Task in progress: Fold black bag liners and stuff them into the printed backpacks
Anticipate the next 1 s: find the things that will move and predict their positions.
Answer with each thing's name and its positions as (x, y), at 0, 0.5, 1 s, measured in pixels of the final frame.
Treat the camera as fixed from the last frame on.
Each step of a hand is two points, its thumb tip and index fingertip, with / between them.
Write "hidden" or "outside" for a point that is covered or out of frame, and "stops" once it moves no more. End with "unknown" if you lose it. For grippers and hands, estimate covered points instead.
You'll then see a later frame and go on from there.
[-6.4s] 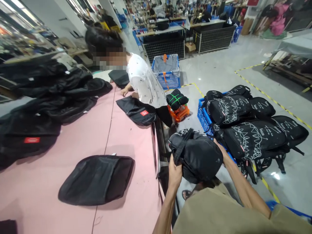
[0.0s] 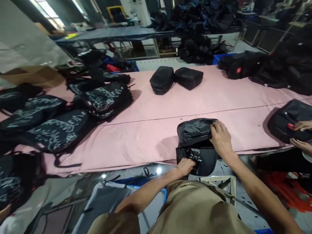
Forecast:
black printed backpack: (196, 146) (200, 147) (241, 192)
right hand: (213, 135)/(210, 125) (206, 153)/(203, 144) (281, 226)/(272, 217)

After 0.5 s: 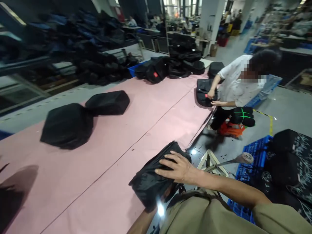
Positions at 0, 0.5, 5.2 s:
black printed backpack: (158, 175) (211, 171) (240, 165)
right hand: (168, 173)/(158, 171) (235, 170)/(230, 169) (274, 134)/(262, 140)

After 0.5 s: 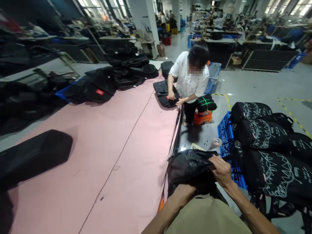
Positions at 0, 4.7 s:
black printed backpack: (192, 174) (212, 153)
right hand: (209, 162)/(205, 163) (224, 116)/(220, 123)

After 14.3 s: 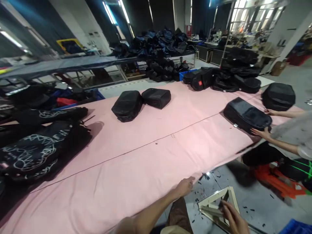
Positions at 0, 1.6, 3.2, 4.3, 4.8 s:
black inside-out backpack: (127, 105) (134, 100) hidden (135, 164) (135, 164)
black inside-out backpack: (156, 98) (147, 86) (174, 161) (194, 195) (196, 200)
left hand: (191, 186)/(195, 179) (156, 100)/(151, 98) unknown
right hand: (215, 199)/(212, 196) (169, 141)/(173, 146) (191, 149)/(190, 152) (205, 182)/(195, 169) (203, 198)/(200, 184)

